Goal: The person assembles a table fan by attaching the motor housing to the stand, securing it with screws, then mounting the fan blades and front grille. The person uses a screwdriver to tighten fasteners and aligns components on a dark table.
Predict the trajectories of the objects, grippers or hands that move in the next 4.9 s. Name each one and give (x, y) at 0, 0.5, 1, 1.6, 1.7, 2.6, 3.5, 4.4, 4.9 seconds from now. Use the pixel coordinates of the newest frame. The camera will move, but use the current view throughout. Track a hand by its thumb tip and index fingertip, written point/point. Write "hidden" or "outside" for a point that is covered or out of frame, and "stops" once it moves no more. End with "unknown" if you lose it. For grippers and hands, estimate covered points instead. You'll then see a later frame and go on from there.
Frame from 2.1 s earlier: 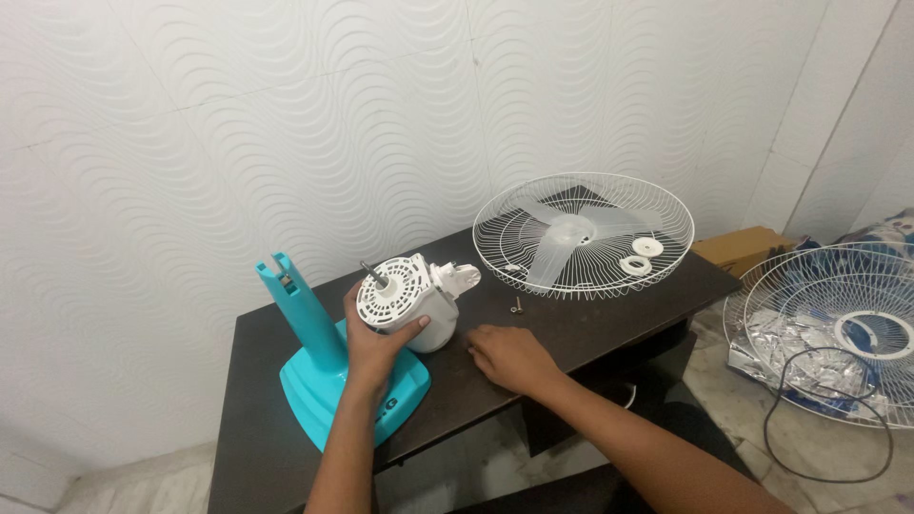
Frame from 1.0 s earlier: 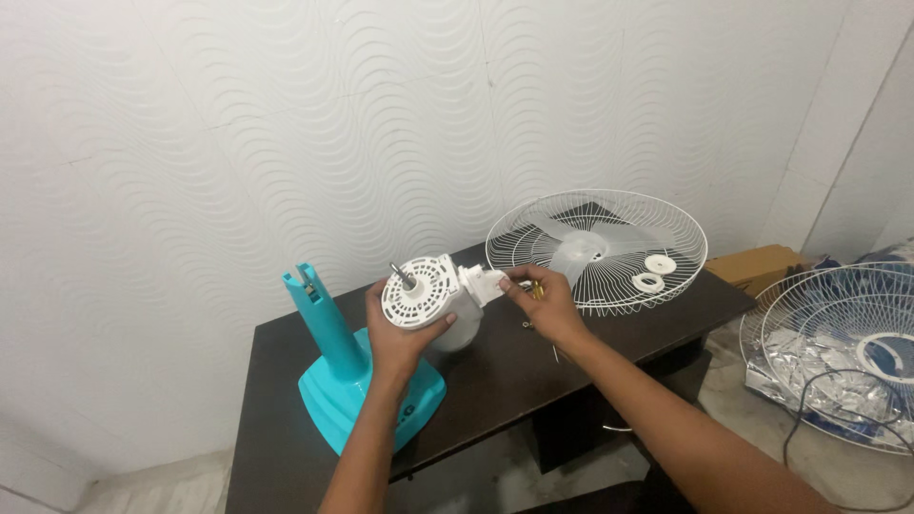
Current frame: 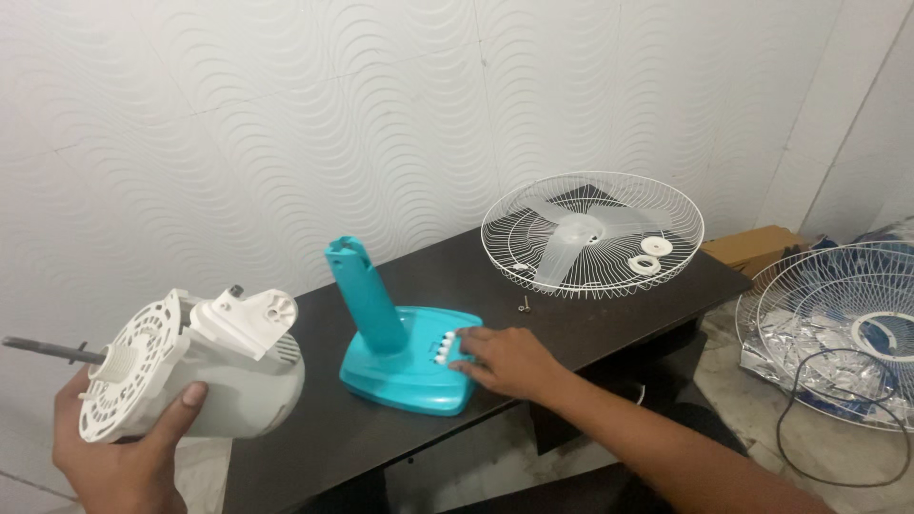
white fan motor housing: (207, 371) (270, 363) (254, 376) (260, 375) (266, 374) (294, 379) (451, 345) (460, 354) (460, 365)
teal fan stand: (388, 337) (439, 322) (414, 298) (392, 292) (394, 298) (396, 288) stops
yellow-handled screwdriver: (485, 284) (456, 281) (433, 289) hidden hidden (432, 355) (544, 369) (548, 363) (537, 349)
left hand: (198, 389)/(113, 361) (262, 373)/(203, 346) (245, 384)/(185, 370) (257, 383)/(185, 371) (266, 380)/(192, 364) (327, 389)/(236, 367) (487, 361)/(466, 314) (499, 379)/(471, 325) (383, 358)/(419, 333)
right hand: (453, 368)/(461, 350) (417, 298)/(435, 247) (398, 305)/(397, 260) (407, 348)/(392, 340) (407, 351)/(389, 343) (372, 320)/(369, 322) (528, 315)/(492, 306) (503, 383)/(491, 296) (513, 375)/(488, 302)

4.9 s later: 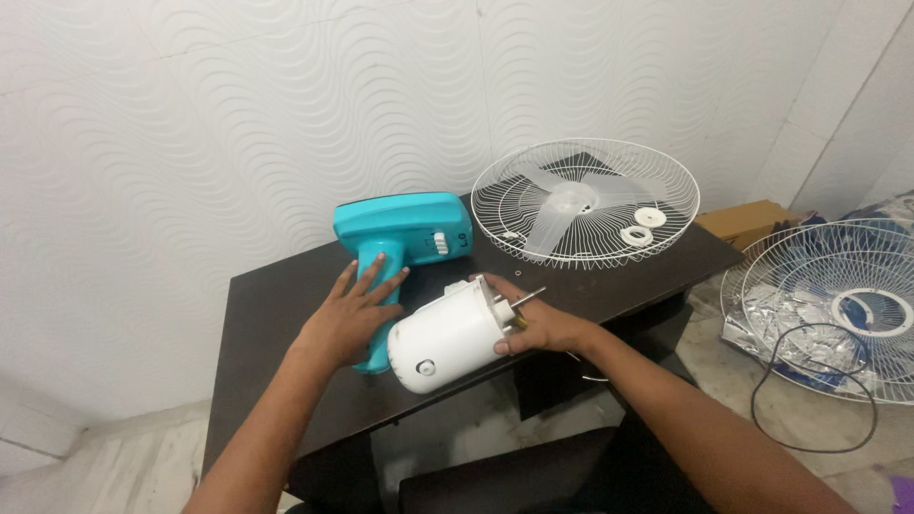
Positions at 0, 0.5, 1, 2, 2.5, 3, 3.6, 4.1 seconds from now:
white fan motor housing: (447, 340) (449, 326) (444, 313) (463, 315) (476, 310) (484, 315) (480, 305) (470, 295)
teal fan stand: (381, 257) (313, 287) (265, 325) (264, 329) (264, 324) (286, 320) (290, 323) (277, 332)
yellow-handled screwdriver: (526, 326) (542, 308) (544, 291) hidden hidden hidden (558, 319) (527, 295)
left hand: (368, 332)/(405, 307) (352, 371)/(375, 310) (370, 359)/(343, 323) (352, 348)/(353, 302) (355, 351)/(358, 307) (383, 339)/(385, 291) (401, 336)/(395, 295) (398, 316)/(389, 285)
right hand: (501, 350)/(477, 277) (493, 305)/(482, 291) (481, 264)/(469, 253) (427, 322)/(411, 299) (420, 327)/(406, 295) (413, 313)/(386, 245) (472, 287)/(497, 256) (469, 279)/(484, 243)

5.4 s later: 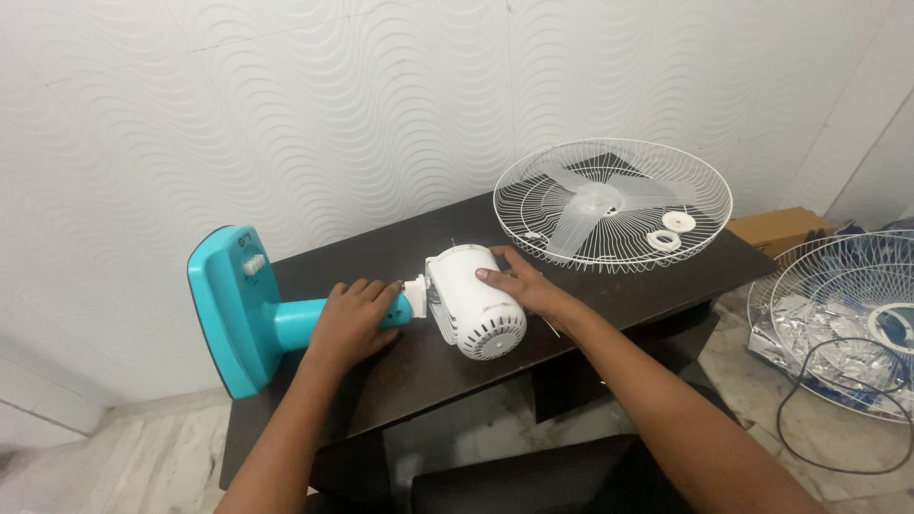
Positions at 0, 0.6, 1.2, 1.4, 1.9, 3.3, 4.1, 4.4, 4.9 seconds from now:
yellow-handled screwdriver: (546, 321) (552, 323) (658, 275) hidden hidden hidden hidden (632, 287) (619, 302)
metal bolt: hidden hidden hidden hidden hidden hidden (552, 270) (544, 271) (521, 260)
left hand: (392, 333)/(397, 284) (395, 333)/(404, 265) (391, 335)/(407, 271) stops
right hand: (480, 271)/(488, 253) (479, 277)/(490, 255) (601, 214)/(596, 208) (597, 240)/(584, 221) (590, 238)/(570, 232) (581, 252)/(570, 256) (582, 243)/(571, 244) (552, 280)/(556, 273) (544, 294)/(550, 289)

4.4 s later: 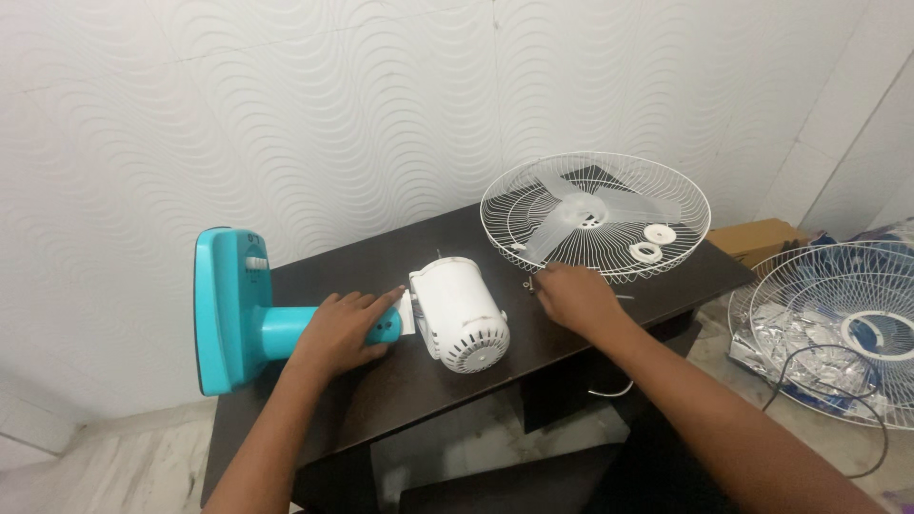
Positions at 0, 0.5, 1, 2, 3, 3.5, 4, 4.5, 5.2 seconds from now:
teal fan stand: (271, 328) (271, 330) (268, 336) (270, 342) (265, 338) (260, 343) (264, 344) (268, 333) (260, 332)
yellow-handled screwdriver: (617, 297) (605, 313) (517, 262) (466, 303) (600, 305) (600, 310) (560, 304) (551, 274) (496, 381)
metal bolt: (531, 283) (508, 272) (481, 260) hidden hidden hidden hidden hidden hidden
small metal nut: (526, 286) (526, 286) (526, 286) (526, 286) (526, 286) (522, 278) (517, 269) (512, 258) (469, 314)
left hand: (380, 351)/(397, 288) (379, 350)/(397, 290) (382, 348)/(386, 293) (386, 355)/(383, 307) (371, 332)/(382, 318) (374, 340)/(376, 307) (371, 343)/(381, 299) (387, 321)/(390, 295) (392, 316)/(395, 301)
right hand: (539, 291)/(543, 284) (531, 305)/(537, 300) (493, 274)/(490, 262) (391, 330)/(388, 313) (530, 284)/(533, 275) (522, 301)/(525, 295) (525, 301)/(520, 288) (520, 270)/(511, 255) (432, 402)/(407, 391)

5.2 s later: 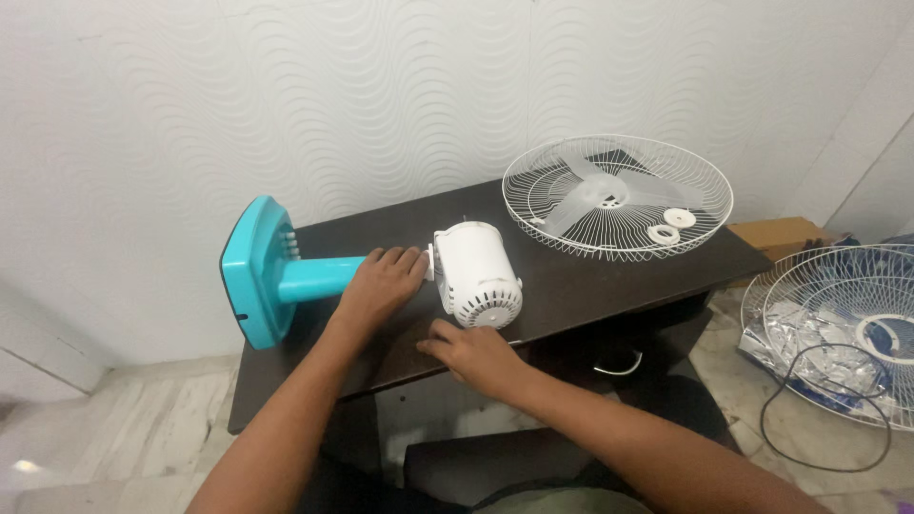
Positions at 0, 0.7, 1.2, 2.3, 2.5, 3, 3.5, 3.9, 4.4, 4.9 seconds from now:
teal fan stand: (290, 280) (296, 269) (296, 260) stops
yellow-handled screwdriver: (510, 344) (469, 331) (442, 269) (433, 272) (422, 288) (432, 270) (426, 294) (435, 272) (427, 350) (432, 338)
small metal nut: (489, 278) (444, 329) hidden hidden hidden hidden hidden hidden hidden (427, 301)
left hand: (413, 276)/(417, 262) (402, 280)/(414, 245) (401, 278)/(412, 244) (406, 279)/(415, 241) stops
right hand: (447, 359)/(424, 346) (446, 331)/(441, 320) (437, 273)/(435, 268) (429, 280)/(432, 263) (429, 280)/(428, 269) (430, 281)/(433, 264) (431, 280)/(432, 276) (431, 281)/(433, 266) (418, 339)/(424, 325) (450, 336)/(435, 313)

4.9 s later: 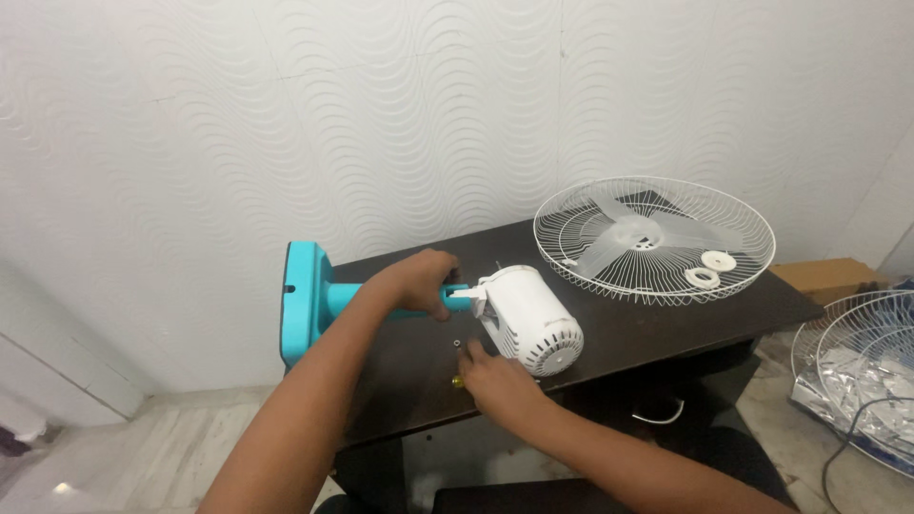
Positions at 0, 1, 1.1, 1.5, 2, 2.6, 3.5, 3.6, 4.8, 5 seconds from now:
yellow-handled screwdriver: (461, 381) (464, 456) (464, 458) (482, 312) (469, 315) (457, 336) (461, 344) (461, 344) (471, 343) (466, 437)
small metal nut: (457, 343) (450, 399) (449, 418) hidden hidden hidden hidden hidden hidden hidden
right hand: (480, 380)/(465, 355) (463, 425)/(452, 409) (463, 430)/(452, 416) (471, 320)/(471, 309) (468, 327)/(467, 311) (474, 325)/(469, 313) (473, 324)/(467, 318) (471, 328)/(467, 323) (479, 336)/(471, 324) (467, 422)/(466, 398)

